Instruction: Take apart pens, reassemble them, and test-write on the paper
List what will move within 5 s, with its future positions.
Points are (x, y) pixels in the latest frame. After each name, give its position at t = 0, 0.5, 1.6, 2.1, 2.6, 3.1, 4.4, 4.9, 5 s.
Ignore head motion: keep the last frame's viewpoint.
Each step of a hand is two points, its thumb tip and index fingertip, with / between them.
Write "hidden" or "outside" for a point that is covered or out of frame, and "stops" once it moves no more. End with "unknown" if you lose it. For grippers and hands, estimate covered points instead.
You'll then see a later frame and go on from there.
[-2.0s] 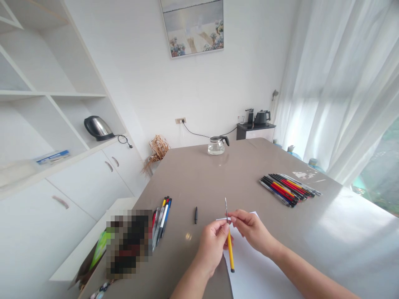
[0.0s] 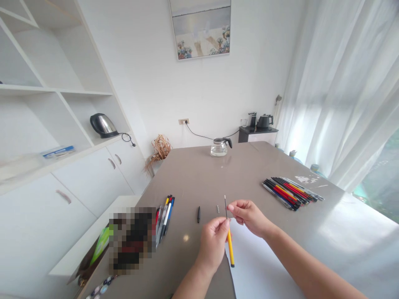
yellow pen barrel: (230, 246) (231, 249) (231, 250) (229, 246) (229, 248) (239, 216) (223, 211) (223, 211) (227, 214)
thin pen ink refill: (226, 208) (231, 201) (228, 207) stops
black pen top with clip: (233, 265) (232, 269) (232, 270) (231, 265) (222, 265) (230, 215) hidden hidden hidden
left hand: (228, 221)/(233, 223) (232, 223)/(236, 224) (231, 223)/(236, 226) (228, 220)/(233, 223) (232, 223)/(230, 214) (233, 224)/(231, 215) (215, 212)/(223, 215) (216, 213)/(224, 215) (219, 215)/(227, 221)
right hand: (231, 207)/(231, 214) (233, 195)/(234, 202) (231, 202)/(233, 205) (243, 234)/(250, 231) (237, 228)/(233, 232) (247, 213)/(246, 214) (234, 206)/(240, 208) (241, 200)/(242, 208) (242, 202)/(238, 209)

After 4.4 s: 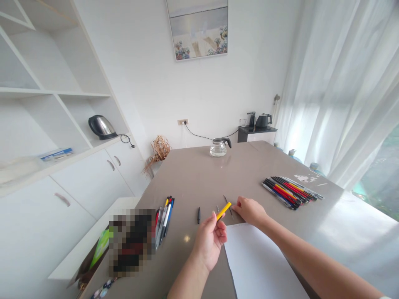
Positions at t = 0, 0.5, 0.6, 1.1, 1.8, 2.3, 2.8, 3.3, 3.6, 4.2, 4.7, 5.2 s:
yellow pen barrel: (223, 212) (223, 212) (227, 214) (238, 220) (231, 218) (223, 216) (224, 216) (222, 227) stops
left hand: (215, 213)/(223, 215) (216, 214)/(224, 216) (219, 215)/(227, 221) (231, 223)/(230, 222) (237, 228)/(240, 234) (233, 225)/(233, 231) (234, 225)/(234, 231) (240, 233)/(239, 247) (234, 226)/(237, 247) (234, 225)/(231, 242) (229, 225)/(225, 241) (235, 229)/(238, 243)
right hand: (234, 206)/(240, 209) (240, 200)/(242, 208) (241, 202)/(238, 209) (250, 211)/(248, 220) (239, 239)/(236, 234) (234, 233)/(235, 244) (236, 235)/(235, 247) (238, 244)/(237, 257) (240, 235)/(234, 251) (238, 235)/(240, 250) (235, 238)/(233, 251) (237, 233)/(241, 250)

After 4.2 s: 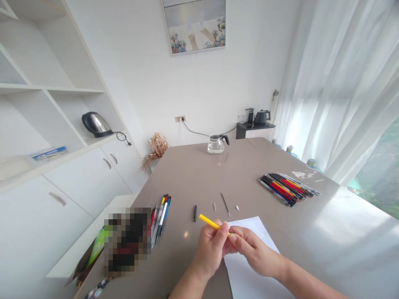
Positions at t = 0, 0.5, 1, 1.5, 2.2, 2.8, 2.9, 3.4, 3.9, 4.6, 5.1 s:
yellow pen barrel: (213, 225) (212, 224) (215, 225) (212, 222) (212, 220) (212, 220) (212, 220) (239, 251) (250, 210) (231, 234) (230, 228)
black pen top with clip: hidden hidden hidden (229, 231) (250, 198) (246, 204) stops
left hand: (228, 224)/(225, 242) (224, 224)/(219, 240) (230, 228)/(232, 242) (222, 221)/(220, 244) (223, 219)/(224, 238) (224, 219)/(224, 238) (224, 220)/(224, 239) (250, 264)/(244, 278) (223, 223)/(235, 252) (230, 229)/(230, 247) (229, 230)/(228, 244)
right hand: (233, 235)/(234, 250) (230, 238)/(227, 250) (231, 232)/(236, 249) (231, 231)/(234, 246) (253, 202)/(253, 202) (248, 206)/(251, 211) (248, 205)/(251, 208) (232, 228)/(232, 238) (250, 205)/(249, 206) (239, 221)/(239, 226) (251, 209)/(245, 204)

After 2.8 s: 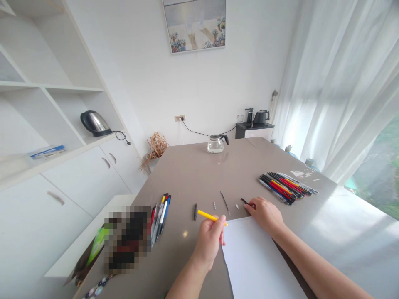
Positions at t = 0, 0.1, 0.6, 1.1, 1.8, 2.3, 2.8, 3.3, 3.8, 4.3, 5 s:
yellow pen barrel: (212, 218) (212, 217) (239, 248) (249, 208) (231, 231) (230, 226) (223, 217) (223, 216) (224, 216) (229, 215) (265, 189)
slim white pen plunger: hidden hidden hidden hidden hidden (247, 203) (262, 191) (254, 200) stops
left hand: (224, 217)/(224, 235) (224, 217)/(224, 237) (250, 260)/(243, 274) (224, 220)/(235, 248) (230, 227)/(230, 244) (229, 227)/(228, 241) (223, 218)/(227, 232) (224, 217)/(227, 231) (224, 217)/(229, 232) (229, 222)/(233, 237) (257, 293)/(255, 250)
right hand: (247, 204)/(251, 209) (247, 203)/(250, 207) (232, 226)/(232, 235) (250, 203)/(248, 204) (238, 219)/(239, 224) (251, 207)/(244, 202) (261, 196)/(261, 189) (258, 201)/(255, 203) (257, 202)/(256, 201) (250, 202)/(249, 205) (265, 194)/(268, 197)

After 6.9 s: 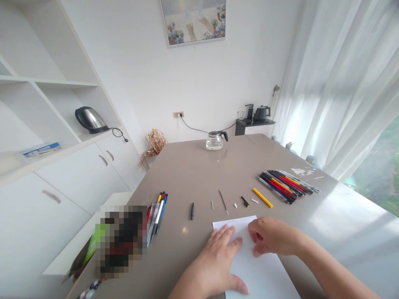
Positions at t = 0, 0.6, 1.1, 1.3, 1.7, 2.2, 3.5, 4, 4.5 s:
yellow pen barrel: (262, 198) (262, 198) (262, 198) (263, 198) (263, 198) (264, 198) (254, 190) (230, 222) (227, 225)
white paper sheet: (249, 259) (233, 264) stops
left hand: outside/(244, 242) (237, 276)/(231, 250) (241, 290)/(238, 253) (243, 290)/(237, 253) (244, 288)/(237, 253) unknown
right hand: (259, 255)/(258, 244) (241, 261)/(242, 248) (254, 211)/(256, 221) (268, 198)/(271, 203) (269, 203)/(272, 206) (271, 204)/(274, 207) (259, 201)/(260, 202) (241, 231)/(239, 233) (237, 238)/(236, 238)

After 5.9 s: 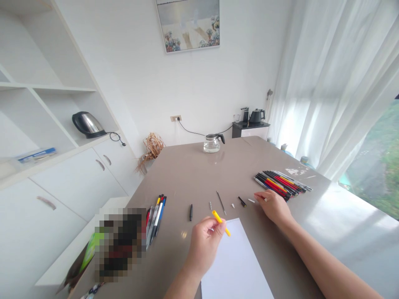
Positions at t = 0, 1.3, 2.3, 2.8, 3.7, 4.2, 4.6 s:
yellow pen barrel: (221, 223) (224, 219) (230, 226) (217, 218) stops
slim white pen plunger: (251, 200) (244, 203) (235, 219) hidden hidden hidden hidden
left hand: (224, 223)/(229, 228) (225, 226)/(227, 236) (230, 229)/(233, 240) (221, 222)/(223, 219) stops
right hand: (258, 197)/(255, 197) (247, 204)/(245, 206) (238, 221)/(236, 223) (233, 233)/(227, 225) (229, 235)/(229, 247) (231, 233)/(229, 245) (248, 203)/(246, 204)

